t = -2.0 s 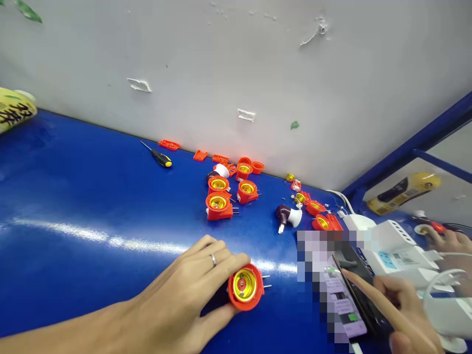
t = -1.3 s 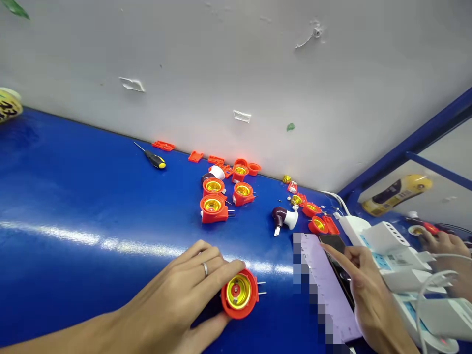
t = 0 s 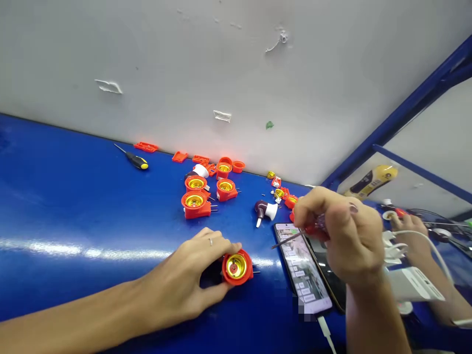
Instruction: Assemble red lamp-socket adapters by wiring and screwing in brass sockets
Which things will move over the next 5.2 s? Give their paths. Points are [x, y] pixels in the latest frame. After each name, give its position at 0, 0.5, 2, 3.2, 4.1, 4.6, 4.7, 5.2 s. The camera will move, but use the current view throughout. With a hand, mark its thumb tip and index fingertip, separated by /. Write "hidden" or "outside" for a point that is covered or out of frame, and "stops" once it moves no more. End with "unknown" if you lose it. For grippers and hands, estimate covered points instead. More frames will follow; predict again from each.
red lamp-socket adapter with brass socket: [237, 266] [236, 275] [237, 264] [239, 252] [234, 255] stops
screwdriver with red and purple handle: [310, 230] [278, 243] [251, 229] [250, 224] [244, 221] [241, 219] [240, 219] [238, 224]
left hand: [225, 271]/[237, 260] [220, 279]/[233, 270] [226, 268]/[240, 253] [228, 257]/[239, 242] [225, 260]/[235, 252] [222, 263]/[235, 246] stops
right hand: [335, 199]/[298, 230] [279, 237]/[274, 256] [259, 224]/[247, 224] [257, 215]/[258, 223] unknown

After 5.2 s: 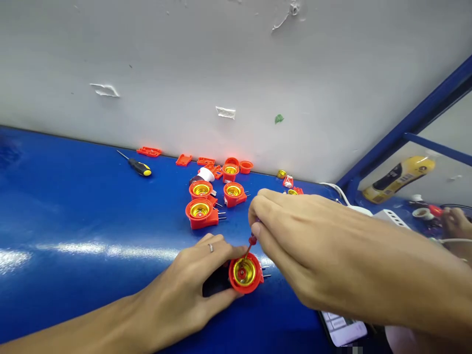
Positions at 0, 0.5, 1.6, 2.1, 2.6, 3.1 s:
screwdriver with red and purple handle: [252, 241] [259, 245] [254, 240] [256, 244] [258, 250] [253, 235]
right hand: [276, 243]/[293, 269] [279, 225]/[285, 254] [266, 221]/[264, 234] [269, 213]/[279, 246] [280, 238]/[314, 272] [240, 227]/[249, 227]

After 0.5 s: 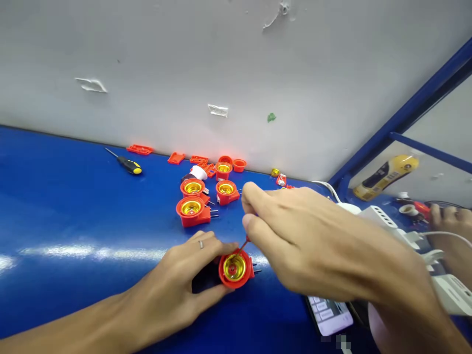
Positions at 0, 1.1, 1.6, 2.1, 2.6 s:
screwdriver with red and purple handle: [246, 241] [241, 236] [242, 240] [244, 245] [240, 232]
right hand: [266, 221]/[271, 250] [253, 217]/[251, 230] [256, 210]/[265, 242] [266, 234]/[297, 265] [227, 224]/[237, 224]

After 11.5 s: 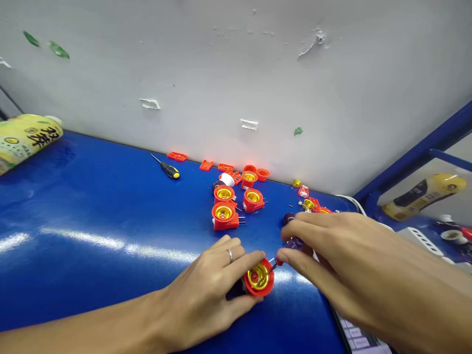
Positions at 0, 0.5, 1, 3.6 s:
red lamp-socket adapter with brass socket: [258, 277] [256, 277] [255, 276] [193, 187]
left hand: [252, 281]/[269, 262] [251, 276]/[268, 259] [243, 274]/[266, 261] [245, 177]/[243, 171]
right hand: [288, 249]/[297, 262] [301, 260]/[291, 272] [303, 284]/[324, 316] unknown

